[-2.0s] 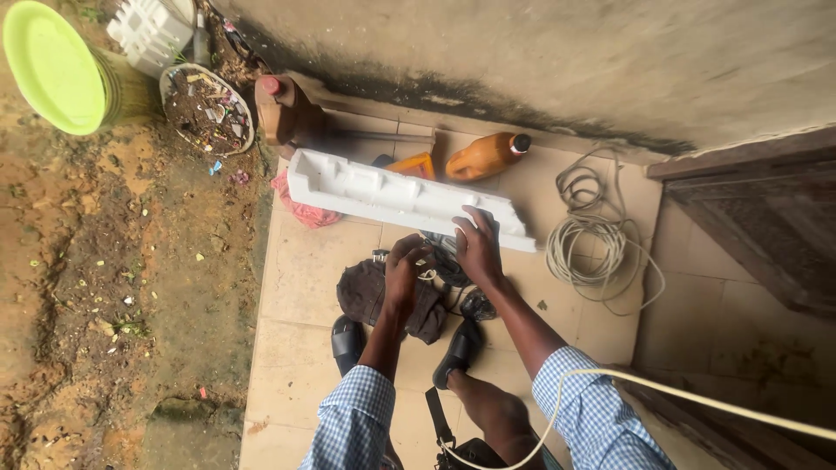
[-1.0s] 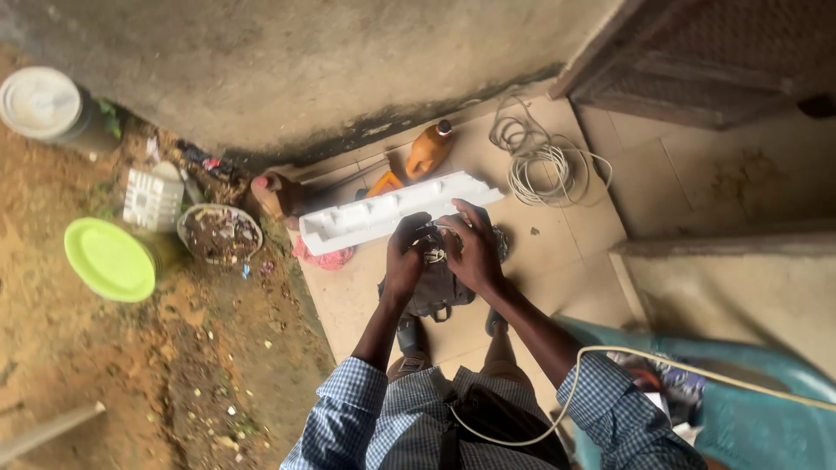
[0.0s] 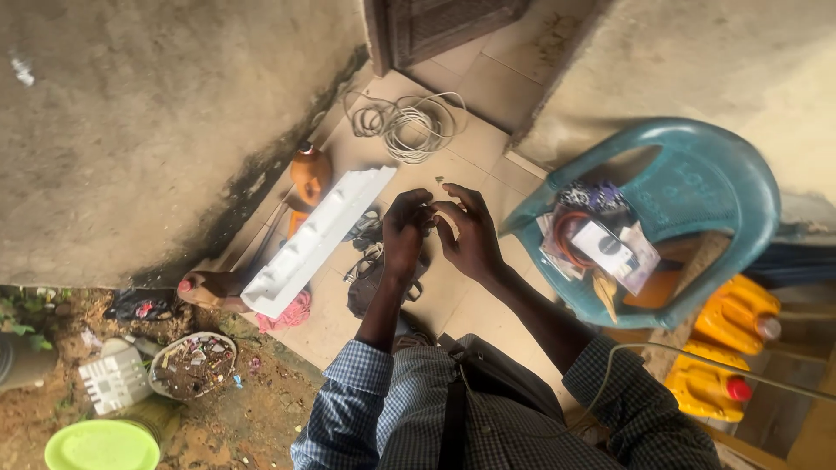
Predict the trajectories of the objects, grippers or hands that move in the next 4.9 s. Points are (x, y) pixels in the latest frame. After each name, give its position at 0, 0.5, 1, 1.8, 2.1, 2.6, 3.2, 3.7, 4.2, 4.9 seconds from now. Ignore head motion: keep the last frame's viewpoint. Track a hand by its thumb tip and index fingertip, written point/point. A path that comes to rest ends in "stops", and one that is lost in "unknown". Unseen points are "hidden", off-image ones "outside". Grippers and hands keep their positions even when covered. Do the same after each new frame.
left hand: (419, 225)/(427, 196) (518, 220)/(526, 202) (597, 255)/(608, 245) (707, 394)/(716, 389) (760, 456)/(767, 452) outside outside outside outside outside
right hand: (440, 221)/(436, 205) (537, 233)/(541, 219) (615, 279)/(628, 267) (719, 414)/(743, 403) outside outside outside outside outside outside

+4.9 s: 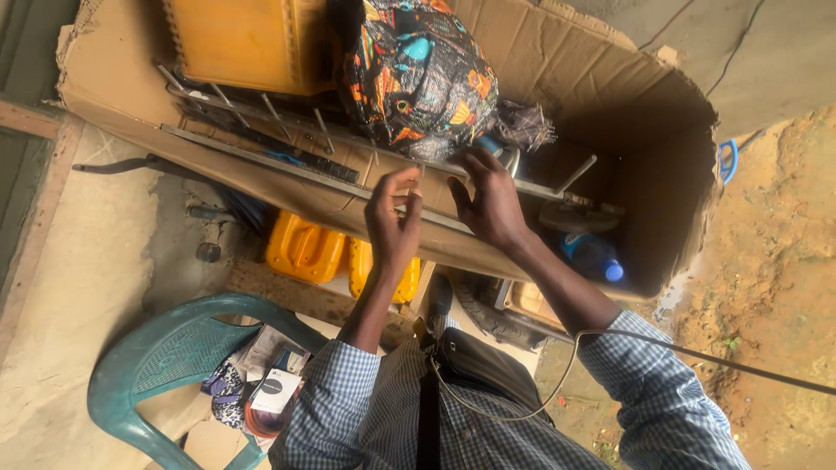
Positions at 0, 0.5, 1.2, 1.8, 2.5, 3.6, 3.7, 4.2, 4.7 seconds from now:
black bag with colorful print: (421, 78) (430, 67) (429, 48) (438, 25) (433, 41) (399, 99) (393, 126) (372, 196) (361, 261)
left hand: (417, 192)/(414, 170) (407, 121)/(351, 106) (432, 85)/(391, 57) (478, 92)/(458, 66) (469, 133)/(447, 92) (380, 183)/(349, 143) (366, 203)/(340, 163) (351, 265)/(328, 232) (361, 346)/(334, 317)
right hand: (454, 184)/(450, 160) (450, 139)/(482, 90) (449, 123)/(488, 79) (498, 96)/(501, 80) (497, 125)/(498, 100) (496, 127)/(537, 97) (496, 155)/(510, 93) (471, 231)/(450, 161) (468, 304)/(435, 220)

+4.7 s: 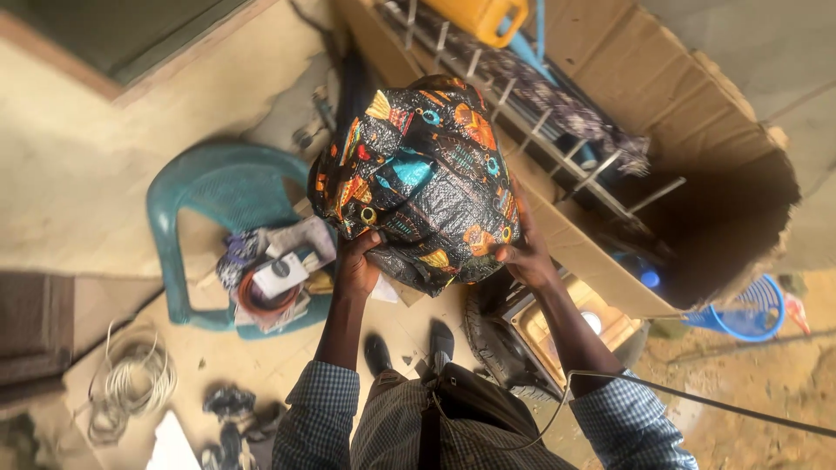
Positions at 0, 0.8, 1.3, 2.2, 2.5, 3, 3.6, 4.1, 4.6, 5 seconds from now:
black bag with colorful print: (415, 180) (208, 332) outside outside outside outside outside outside outside outside
left hand: (377, 238)/(369, 202) (209, 390)/(197, 369) outside outside outside outside outside outside outside outside
right hand: (499, 254)/(510, 177) (306, 337)/(306, 273) (158, 456)/(140, 405) outside outside outside outside outside outside outside

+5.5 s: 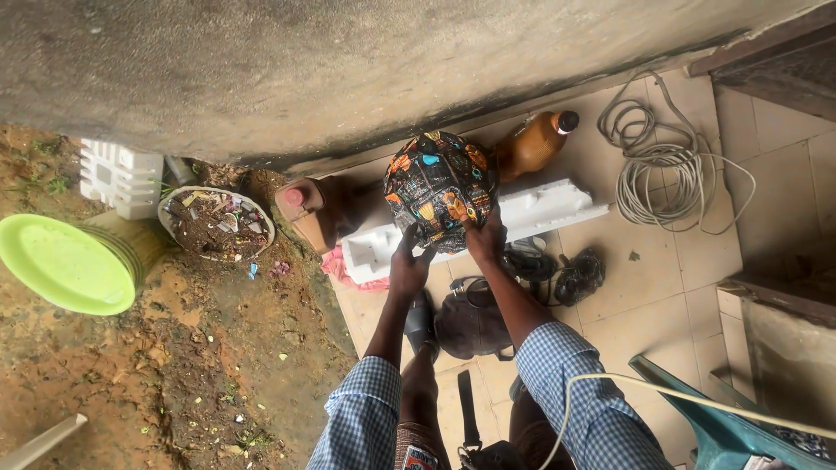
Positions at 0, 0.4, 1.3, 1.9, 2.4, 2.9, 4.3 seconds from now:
left hand: (435, 246)/(415, 222) (438, 242)/(418, 219) (452, 260)/(436, 233) (507, 357)/(504, 303) (626, 453)/(638, 405) outside outside
right hand: (463, 216)/(487, 197) (461, 217)/(488, 197) (459, 264)/(465, 247) (529, 350)/(534, 321) outside/(645, 438) outside outside

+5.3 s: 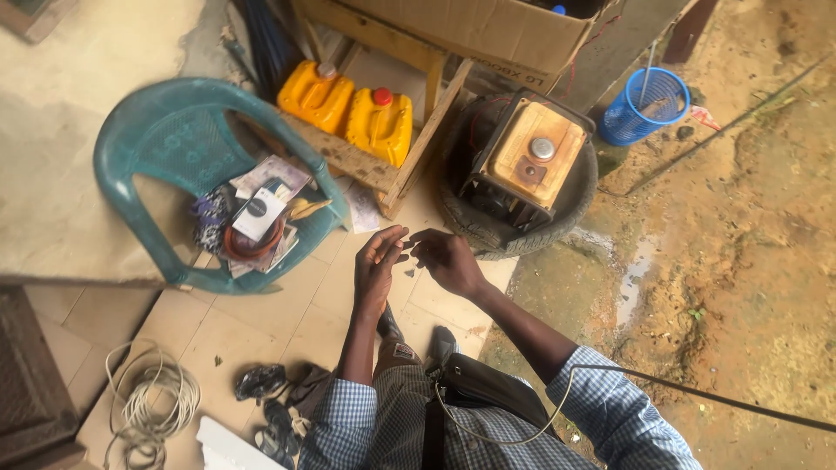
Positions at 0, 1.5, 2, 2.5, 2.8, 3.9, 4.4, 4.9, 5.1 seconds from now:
clear plastic bottle with blue cap: (558, 10) (558, 10) (558, 10) (558, 10) (558, 10) (434, 48) (439, 2) outside outside
left hand: (401, 242)/(401, 229) (390, 90)/(397, 81) (429, 40)/(435, 31) (441, 13)/(450, 8) (438, 10)/(448, 7) (418, 70)/(443, 70) (431, 63)/(455, 27) outside outside
right hand: (419, 250)/(411, 243) (403, 105)/(399, 95) (446, 59)/(444, 48) (449, 34)/(452, 23) (463, 27)/(467, 16) (425, 73)/(438, 79) (436, 35)/(456, 21) outside outside

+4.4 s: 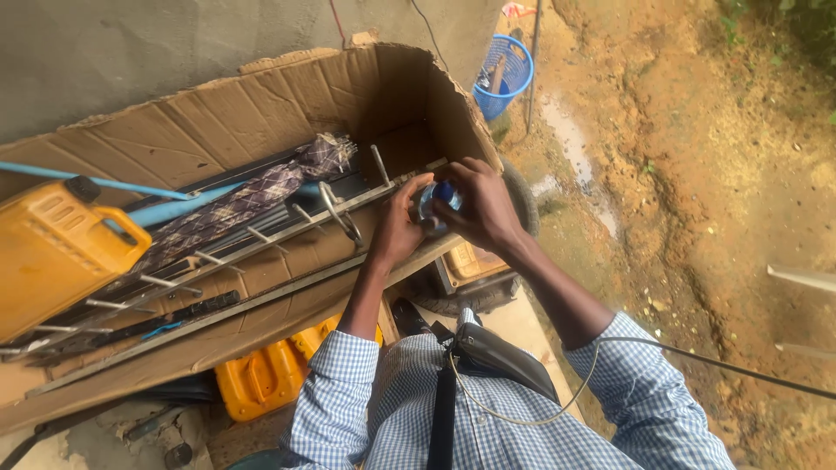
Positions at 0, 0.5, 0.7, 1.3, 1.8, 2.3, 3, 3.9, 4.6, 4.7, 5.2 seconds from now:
clear plastic bottle with blue cap: (438, 205) (473, 100) (559, 23) (572, 130) outside outside outside outside outside outside outside
left hand: (442, 222)/(434, 174) (455, 162)/(420, 112) (481, 142)/(436, 98) (495, 187)/(456, 167) (488, 302)/(446, 295) outside outside outside outside outside outside
right hand: (437, 209)/(441, 180) (437, 125)/(437, 76) (448, 116)/(454, 33) (479, 201)/(457, 122) (471, 337)/(431, 280) outside outside outside outside outside outside

